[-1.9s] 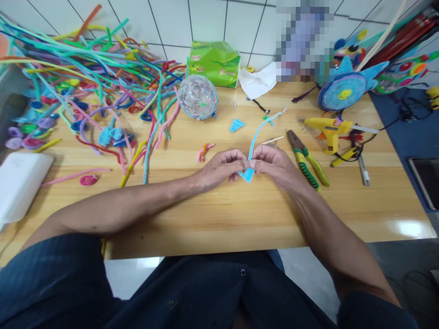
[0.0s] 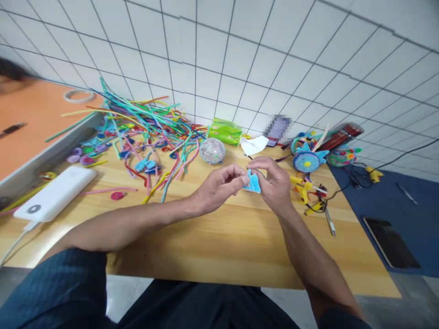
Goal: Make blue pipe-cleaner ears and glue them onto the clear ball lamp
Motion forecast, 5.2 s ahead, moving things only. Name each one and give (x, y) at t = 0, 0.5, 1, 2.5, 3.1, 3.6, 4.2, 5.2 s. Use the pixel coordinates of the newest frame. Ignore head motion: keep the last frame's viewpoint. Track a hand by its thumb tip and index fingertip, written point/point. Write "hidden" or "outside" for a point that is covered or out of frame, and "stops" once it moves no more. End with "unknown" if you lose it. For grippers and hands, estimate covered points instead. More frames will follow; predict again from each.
light blue pipe-cleaner ear with long tail: (253, 183) (245, 169) (238, 162) (241, 163) (238, 163) (238, 165) (235, 167) (239, 164)
left hand: (256, 179)/(244, 182) (242, 164)/(235, 170) (235, 158)/(229, 165) (243, 165)/(235, 164) (238, 162)/(233, 167) (238, 164)/(233, 168) (231, 164)/(229, 169) (241, 164)/(237, 168)
right hand: (249, 169)/(245, 171) (242, 169)/(241, 173) (237, 173)/(237, 167) (247, 168)/(247, 167) (242, 171)/(234, 167) (242, 169)/(237, 163) (240, 173)/(232, 170) (244, 172)/(237, 168)

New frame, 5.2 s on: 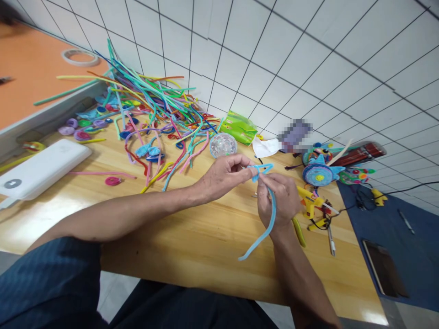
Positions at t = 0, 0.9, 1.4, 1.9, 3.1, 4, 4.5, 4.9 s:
light blue pipe-cleaner ear with long tail: (259, 171) (257, 173) (256, 176) (257, 180) (261, 177) (286, 178) (281, 196) (268, 198)
left hand: (265, 173)/(255, 174) (256, 167)/(249, 175) (256, 171)/(248, 179) (255, 176)/(249, 181) (260, 179)/(256, 179) (251, 177)/(246, 178) (259, 190)/(249, 190) (260, 195)/(248, 193)
right hand: (262, 180)/(256, 175) (264, 174)/(262, 174) (259, 180)/(258, 186) (257, 183)/(259, 187) (258, 178)/(263, 184) (283, 178)/(287, 180) (278, 198)/(280, 199) (266, 199)/(266, 199)

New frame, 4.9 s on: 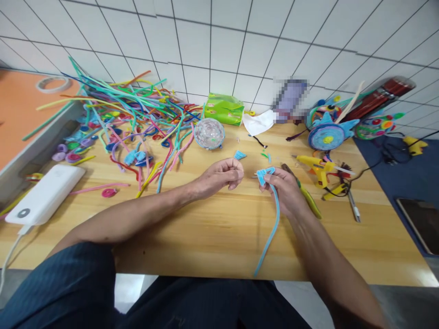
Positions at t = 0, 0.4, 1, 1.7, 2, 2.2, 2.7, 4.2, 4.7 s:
light blue pipe-cleaner ear with long tail: (264, 175) (263, 176) (258, 178) (257, 178) stops
left hand: (248, 174)/(239, 175) (244, 171)/(236, 173) (241, 171)/(234, 172) (244, 173)/(236, 174) (243, 172)/(234, 174) (242, 171)/(236, 172) (238, 158)/(245, 165) (242, 177)/(237, 178) (252, 180)/(245, 176)
right hand: (261, 177)/(262, 177) (260, 177)/(261, 178) (255, 179)/(257, 179) (253, 179)/(255, 180) stops

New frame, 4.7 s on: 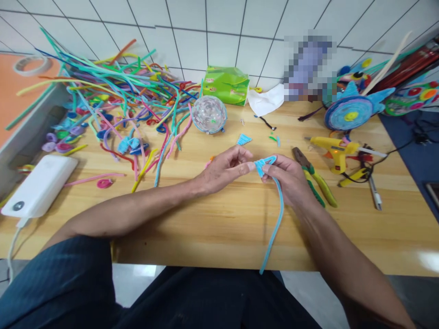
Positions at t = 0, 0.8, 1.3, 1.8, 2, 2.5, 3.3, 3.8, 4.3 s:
light blue pipe-cleaner ear with long tail: (263, 165) (255, 165) (253, 166) (254, 161) (254, 162) (257, 172) (253, 179) (250, 163) (252, 166)
left hand: (259, 165)/(251, 161) (259, 162)/(247, 164) (251, 160)/(247, 163) (256, 164)/(249, 158) (254, 163)/(248, 161) (256, 169)/(256, 174) (256, 172)/(253, 176) (250, 155)/(247, 163) (255, 160)/(248, 165)
right hand: (259, 167)/(262, 169) (255, 170)/(260, 177) (253, 171)/(258, 178) (255, 168)/(258, 172) (266, 165)/(267, 165) (261, 169)/(259, 169) (253, 173)/(255, 170) (251, 167)/(254, 174) (255, 171)/(259, 174)

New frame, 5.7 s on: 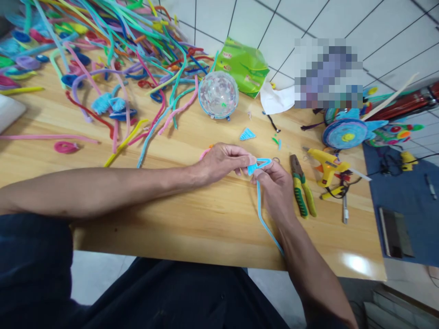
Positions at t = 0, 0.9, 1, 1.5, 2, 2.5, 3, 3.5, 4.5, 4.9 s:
light blue pipe-cleaner ear with long tail: (256, 167) (257, 164) (256, 165) (253, 173) (250, 174) (253, 171) (257, 162) (257, 163) (252, 149) (249, 152)
left hand: (258, 162)/(252, 166) (253, 165)/(248, 166) (258, 168)/(248, 168) (254, 166)/(252, 170) (254, 170)/(250, 172) (254, 166)/(248, 168) (255, 161)/(256, 163) (254, 162)/(258, 163) (258, 149)/(253, 148) (254, 146)/(249, 148)
right hand: (254, 171)/(256, 177) (266, 162)/(265, 169) (263, 165)/(265, 163) (255, 169)/(255, 161) (253, 170)/(252, 161) (258, 168)/(249, 165) (262, 170)/(259, 173) (262, 170)/(262, 169) (258, 158)/(249, 153) (254, 157)/(249, 155)

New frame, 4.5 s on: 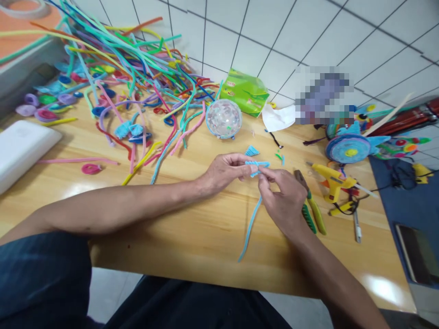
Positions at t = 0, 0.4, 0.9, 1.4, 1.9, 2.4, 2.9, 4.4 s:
left hand: (261, 170)/(257, 166) (258, 165)/(253, 166) (259, 168)/(252, 167) (260, 168)/(252, 171) (259, 171)/(252, 172) (261, 169)/(253, 173) (262, 171)/(250, 173) (264, 178)/(250, 178)
right hand: (262, 175)/(254, 171) (258, 174)/(253, 172) (257, 178)/(261, 171) (257, 177)/(259, 168) (256, 179)/(254, 170) (254, 183)/(257, 167) (255, 178)/(262, 161) (257, 173)/(259, 169)

